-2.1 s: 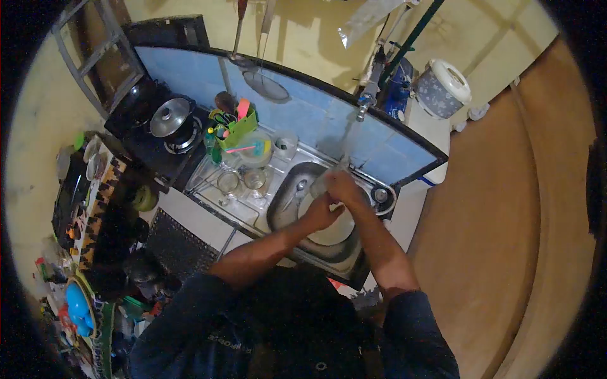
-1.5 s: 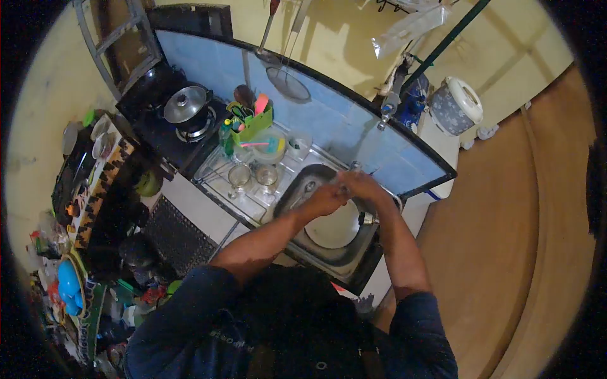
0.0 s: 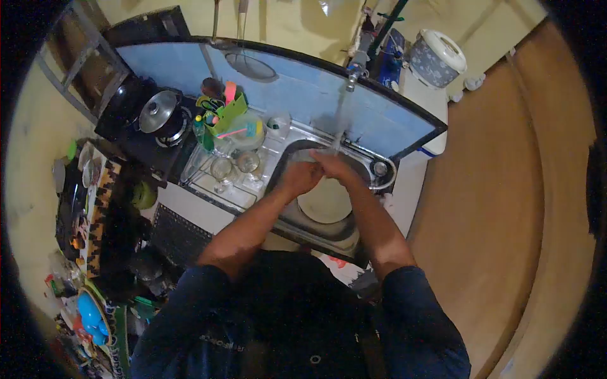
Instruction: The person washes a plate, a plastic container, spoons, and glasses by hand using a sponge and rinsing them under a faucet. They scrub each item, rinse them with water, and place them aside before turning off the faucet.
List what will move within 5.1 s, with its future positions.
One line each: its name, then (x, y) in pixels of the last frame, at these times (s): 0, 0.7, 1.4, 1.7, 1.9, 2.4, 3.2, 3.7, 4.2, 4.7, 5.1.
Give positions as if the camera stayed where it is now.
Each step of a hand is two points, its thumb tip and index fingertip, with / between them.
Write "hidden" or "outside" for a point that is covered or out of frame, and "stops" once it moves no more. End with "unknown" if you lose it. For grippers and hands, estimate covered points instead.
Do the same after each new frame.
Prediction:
clear glass mug: (303, 158) (293, 159) (211, 187) (182, 178) (191, 171) (202, 171) stops
pink and teal plastic spoons: (234, 132) (234, 132) (234, 132) (234, 132) (234, 132) (232, 134) (233, 131) (228, 126) (235, 139) (234, 144) (226, 149)
yellow and green sponge: (256, 128) (256, 128) (256, 128) (256, 128) (256, 128) hidden hidden hidden (244, 104) (255, 116) (253, 119)
left hand: (321, 165)/(313, 168) (309, 170)/(300, 171) (202, 201)/(211, 209) (180, 191)/(190, 199) (188, 184)/(198, 191) (201, 188)/(205, 192) (188, 162)/(187, 160) (234, 125)/(237, 125) (240, 135)/(241, 132) (239, 151)/(237, 149) (230, 153)/(228, 151)
right hand: (315, 144)/(316, 159) (364, 124)/(376, 113) (342, 61)/(351, 56) (257, 124)/(259, 112) (249, 122)/(247, 113) (245, 132)/(245, 124) (241, 120)/(240, 118) (236, 114)/(230, 106) (238, 106)/(241, 92) (244, 117)/(248, 109) (244, 108)/(248, 101)

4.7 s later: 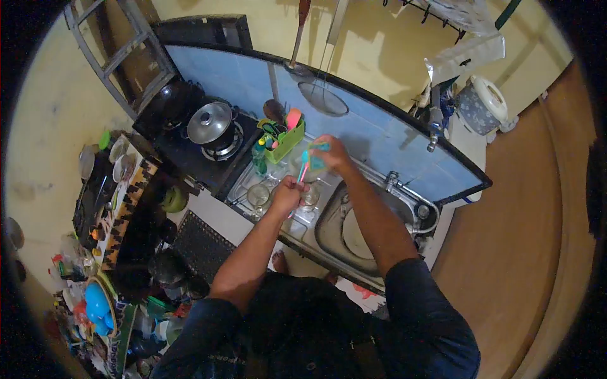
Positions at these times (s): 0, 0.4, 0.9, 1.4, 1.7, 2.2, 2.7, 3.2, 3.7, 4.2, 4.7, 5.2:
pink and teal plastic spoons: (301, 177) (292, 181) (292, 189) (334, 205) (370, 199) (373, 212) (373, 208) (381, 210) (382, 205) (387, 193) (391, 192) (394, 190)
yellow and green sponge: (320, 149) (315, 150) (305, 163) stops
left hand: (303, 184)/(302, 181) (294, 185)/(293, 183) (293, 196)/(291, 193) (335, 212)/(334, 208) (373, 200)/(369, 198) (380, 215)/(380, 215) (378, 213)/(379, 211) (387, 211)/(385, 212) (388, 206)/(389, 210) (391, 197)/(391, 195) (406, 193)/(406, 189) (391, 202)/(391, 210)
right hand: (312, 151)/(316, 143) (310, 140)/(315, 133) (358, 139)/(363, 130) (413, 131)/(427, 121) (433, 127)/(444, 127) (384, 185)/(379, 185) (383, 184)/(379, 179) (392, 178)/(390, 177) (396, 171)/(393, 169) (402, 165)/(396, 166) (398, 161)/(395, 164) (400, 173)/(397, 170)

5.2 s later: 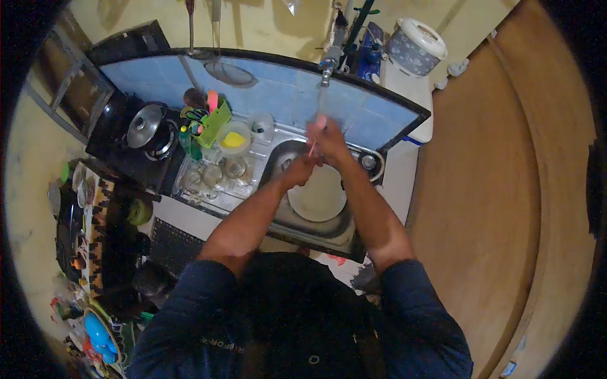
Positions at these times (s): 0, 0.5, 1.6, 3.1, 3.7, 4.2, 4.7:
pink and teal plastic spoons: (315, 142) (312, 137) (186, 87) (189, 93) (204, 100) stops
metal spoon and fork: (280, 170) (280, 170) (280, 170) (279, 176) (287, 158) (301, 161) (300, 160)
left hand: (315, 154)/(319, 163) (312, 147)/(313, 144) (187, 85)/(185, 79) (193, 93)/(191, 93) (246, 134)/(246, 128) (302, 157)/(306, 161) (304, 157)/(309, 158)
right hand: (315, 123)/(313, 120) (318, 118)/(309, 126) (339, 78)/(351, 66) (280, 160)/(282, 158) (295, 145)/(302, 146) (314, 122)/(329, 112) (305, 73)/(315, 61)

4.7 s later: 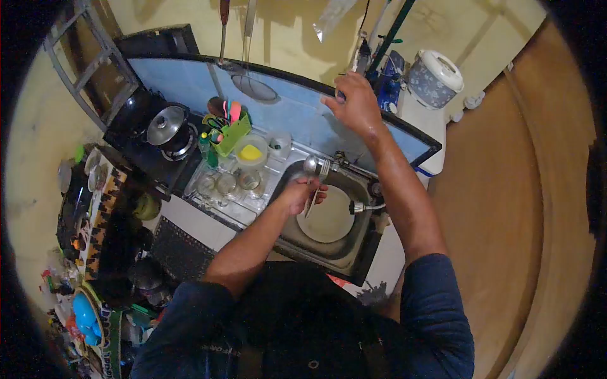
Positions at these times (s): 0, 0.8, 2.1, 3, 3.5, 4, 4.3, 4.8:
metal spoon and fork: (313, 180) (315, 181) (316, 178) (321, 181) (325, 177) (325, 163) (321, 163) (297, 167)
left hand: (317, 178)/(322, 179) (308, 181)/(316, 191) (326, 178)/(325, 181) (327, 172)/(326, 185) (331, 155)/(336, 160) (327, 161)/(324, 174) (330, 165)/(328, 170) (310, 162)/(311, 169)
right hand: (327, 98)/(337, 87) (327, 152)/(322, 155) (323, 152)/(319, 149) (331, 147)/(320, 152) (327, 152)/(324, 150) (359, 111)/(373, 95) (342, 94)/(350, 88) (347, 126)/(360, 117)

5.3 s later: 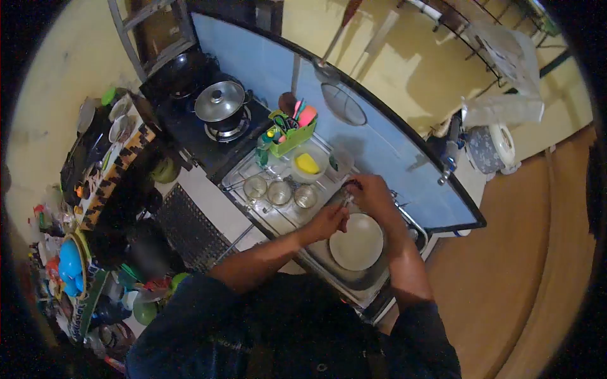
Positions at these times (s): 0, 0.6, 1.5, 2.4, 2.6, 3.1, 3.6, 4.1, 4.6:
metal spoon and fork: (347, 198) (292, 102) hidden hidden hidden hidden hidden hidden hidden
translucent plastic container: hidden hidden hidden (345, 242) (349, 236) (373, 224) (377, 221) (361, 235) (383, 223)
left hand: (346, 209)/(346, 217) (271, 229)/(276, 229) (325, 253)/(321, 252) (357, 223)/(342, 233) (346, 233)/(336, 232) (364, 211)/(359, 205) (368, 204)/(363, 199) (371, 214)/(363, 201) (391, 217)/(388, 202)
right hand: (351, 187)/(350, 181) (293, 93)/(295, 89) (357, 255)/(368, 256) (347, 256)/(342, 257) (356, 255)/(359, 253) (438, 161)/(453, 155) (386, 213)/(401, 196) (375, 221)/(359, 217) (405, 225)/(393, 218)

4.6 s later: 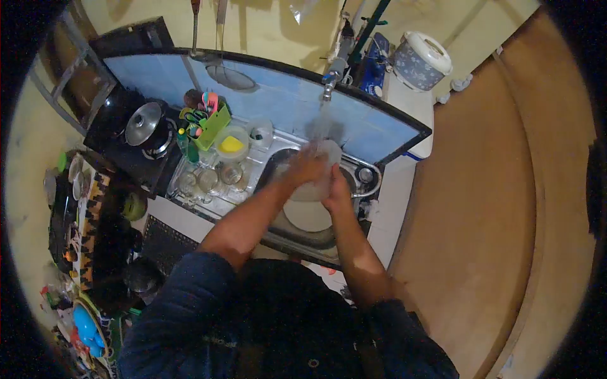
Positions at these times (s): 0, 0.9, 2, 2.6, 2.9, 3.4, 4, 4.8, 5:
translucent plastic container: (315, 171) (313, 167) (316, 185) (304, 160) (315, 165) (299, 170) (310, 167) (325, 162) (304, 169)
left hand: (324, 162)/(317, 149) (301, 145)/(304, 146) (319, 148)/(323, 150) (296, 167)/(298, 163) (313, 181)/(311, 174) (280, 171)/(278, 154) (278, 166)/(276, 149) (300, 157)/(302, 151) (301, 178)/(296, 168)
right hand: (334, 163)/(320, 161) (300, 184)/(305, 180) (319, 170)/(323, 161) (333, 148)/(323, 155) (336, 146)/(336, 147) (336, 132)/(356, 113) (339, 79)/(346, 66) (355, 154)/(354, 145) (335, 155)/(341, 144)

